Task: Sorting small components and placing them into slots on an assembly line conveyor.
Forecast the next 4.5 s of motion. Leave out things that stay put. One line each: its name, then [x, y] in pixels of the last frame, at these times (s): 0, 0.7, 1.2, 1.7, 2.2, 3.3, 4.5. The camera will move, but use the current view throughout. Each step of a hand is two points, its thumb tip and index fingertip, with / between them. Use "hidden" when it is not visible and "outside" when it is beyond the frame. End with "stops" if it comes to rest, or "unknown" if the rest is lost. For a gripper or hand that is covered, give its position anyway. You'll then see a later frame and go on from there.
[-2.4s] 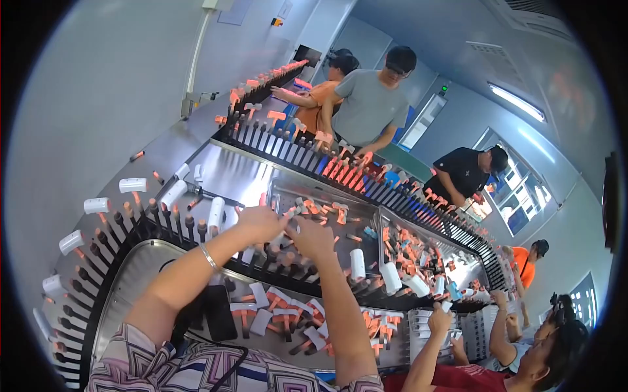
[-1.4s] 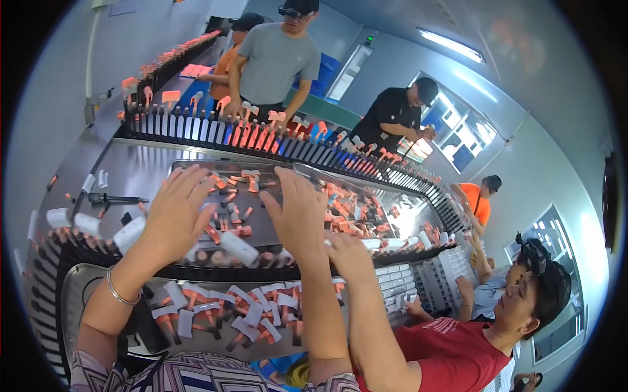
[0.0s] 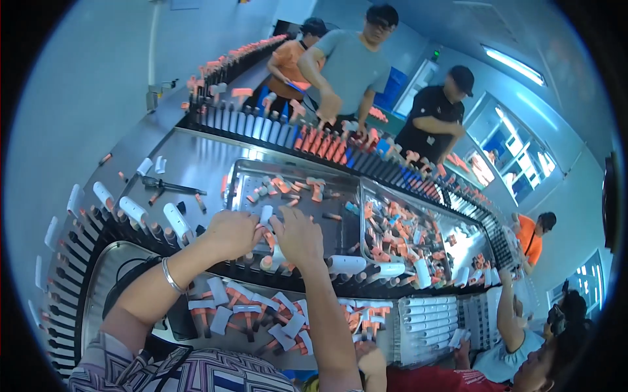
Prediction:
left hand: [260, 235]/[252, 225] [278, 239]/[260, 246] [278, 227]/[276, 213] [210, 232]/[207, 230] [190, 221]/[187, 222] [100, 193]/[98, 203] [132, 189]/[133, 173]
right hand: [274, 223]/[284, 210] [297, 233]/[308, 221] [285, 234]/[296, 221] [307, 277]/[323, 239] [206, 329]/[206, 321] [133, 243]/[133, 238] [144, 194]/[158, 170]

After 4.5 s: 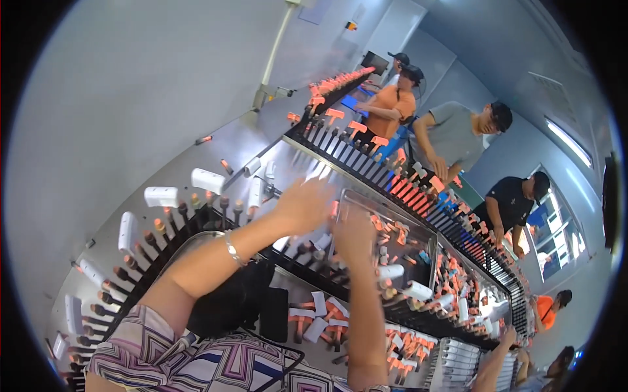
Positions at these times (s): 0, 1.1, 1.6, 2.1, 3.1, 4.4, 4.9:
left hand: [323, 210]/[322, 195] [368, 222]/[371, 196] [369, 245]/[367, 219] [394, 263]/[379, 259] [445, 263]/[451, 247] [427, 285]/[421, 278] [438, 303]/[432, 298]
right hand: [330, 216]/[345, 200] [400, 224]/[416, 204] [383, 246]/[396, 226] [395, 259]/[401, 248] [473, 260]/[482, 251] [447, 274]/[451, 268] [450, 284]/[448, 287]

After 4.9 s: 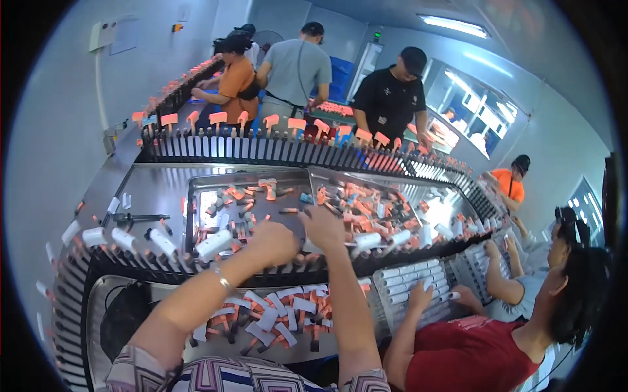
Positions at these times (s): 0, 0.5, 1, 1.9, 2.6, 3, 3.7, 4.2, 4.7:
left hand: [288, 245]/[278, 243] [232, 226]/[222, 230] [167, 225]/[162, 231] [106, 206]/[106, 191] [152, 228]/[149, 221] [239, 199]/[237, 180] [198, 201]/[195, 181] [228, 234]/[221, 231] [199, 204]/[197, 182]
right hand: [302, 212]/[309, 215] [245, 209]/[253, 213] [173, 217]/[189, 222] [130, 185]/[143, 163] [162, 216]/[172, 203] [275, 170]/[289, 162] [226, 185]/[236, 167] [243, 210]/[251, 212] [249, 171]/[262, 157]

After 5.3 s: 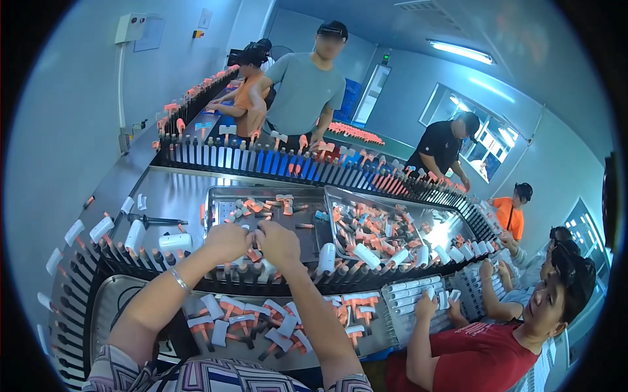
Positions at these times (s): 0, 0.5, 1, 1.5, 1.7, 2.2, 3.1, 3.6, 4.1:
left hand: [252, 237]/[240, 242] [293, 231]/[289, 225] [238, 243]/[235, 234] [287, 246]/[275, 246] [269, 244]/[253, 246] [282, 209]/[284, 193] [265, 212]/[266, 200] [265, 240]/[252, 243] [282, 212]/[285, 199]
right hand: [258, 233]/[264, 226] [306, 209]/[313, 208] [251, 235]/[259, 221] [289, 238]/[298, 238] [269, 233]/[275, 230] [305, 186]/[314, 173] [279, 202]/[289, 185] [271, 225]/[273, 226] [316, 176]/[325, 167]

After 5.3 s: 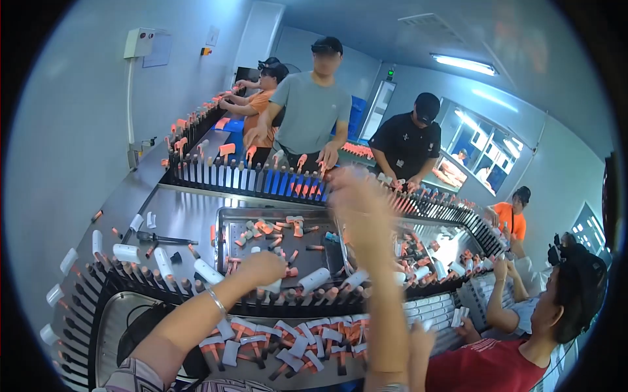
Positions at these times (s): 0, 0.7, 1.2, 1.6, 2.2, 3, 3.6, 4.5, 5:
left hand: [285, 262]/[276, 264] [293, 236]/[290, 227] [265, 262]/[253, 252] [289, 206]/[285, 170] [254, 265]/[245, 265] [269, 265]/[260, 267] [270, 231]/[272, 215] [299, 245]/[294, 236] [252, 256]/[244, 254]
right hand: [332, 214]/[338, 193] [334, 197]/[342, 187] [270, 247]/[275, 241] [362, 225]/[373, 202] [259, 263]/[259, 258] [277, 263]/[285, 259] [301, 214]/[313, 191] [339, 215]/[346, 202] [259, 258]/[263, 247]

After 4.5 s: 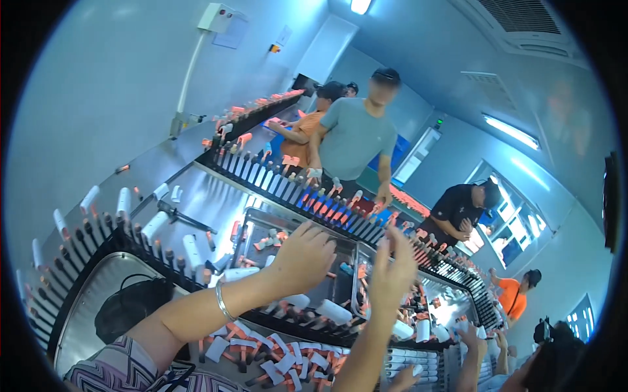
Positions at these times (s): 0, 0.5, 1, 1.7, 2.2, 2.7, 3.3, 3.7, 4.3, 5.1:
left hand: [329, 264]/[326, 254] [275, 261]/[266, 256] [315, 283]/[311, 278] [251, 278]/[248, 271] [292, 256]/[290, 247] [238, 246]/[235, 240] [272, 263]/[265, 260] [273, 238]/[274, 223] [259, 268]/[257, 260] [278, 278]/[267, 276]
right hand: [377, 246]/[386, 236] [283, 265]/[289, 256] [335, 270]/[339, 267] [300, 313]/[311, 285] [414, 276]/[436, 252] [244, 256]/[251, 243] [276, 268]/[282, 264] [297, 256]/[317, 232] [269, 268]/[278, 256] [284, 277]/[288, 277]

